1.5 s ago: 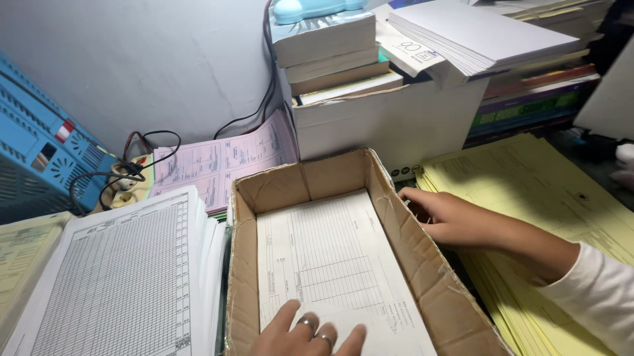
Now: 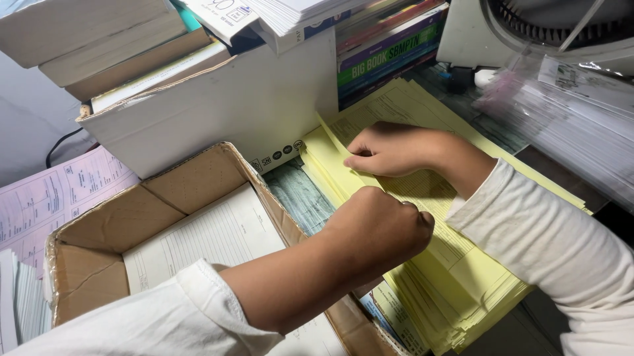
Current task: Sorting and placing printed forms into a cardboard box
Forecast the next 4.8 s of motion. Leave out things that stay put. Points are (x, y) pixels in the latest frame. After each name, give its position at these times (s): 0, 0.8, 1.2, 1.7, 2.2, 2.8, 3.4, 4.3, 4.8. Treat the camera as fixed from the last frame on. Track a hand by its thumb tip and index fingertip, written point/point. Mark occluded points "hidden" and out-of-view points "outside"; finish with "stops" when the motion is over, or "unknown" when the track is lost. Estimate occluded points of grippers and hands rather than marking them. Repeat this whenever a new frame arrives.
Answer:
yellow printed form: (441, 193) (431, 192) (311, 270) (189, 342) (225, 329) (229, 324) (238, 319) stops
open brown cardboard box: (203, 252) (203, 252) (203, 252) (203, 252) (203, 252) (203, 252) (220, 328) (233, 320) (231, 321)
left hand: (385, 232)/(395, 242) (379, 232)/(391, 236) (194, 309)/(192, 354) outside outside outside (61, 312)/(76, 294) (71, 314)/(70, 291) (71, 313)/(68, 293)
right hand: (352, 164)/(376, 172) (353, 166)/(369, 170) (369, 328)/(317, 229) outside outside outside (248, 208)/(244, 191) (265, 198)/(256, 192) (262, 202)/(251, 195)

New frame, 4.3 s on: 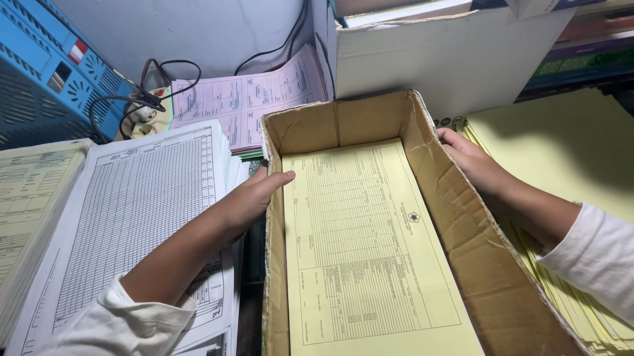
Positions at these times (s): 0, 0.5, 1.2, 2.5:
left hand: (288, 173)/(263, 165) (289, 172)/(262, 165) (292, 169)/(267, 171) (303, 178)/(259, 147)
right hand: (438, 150)/(425, 144) (437, 152)/(422, 144) (431, 142)/(417, 134) (439, 141)/(424, 109)

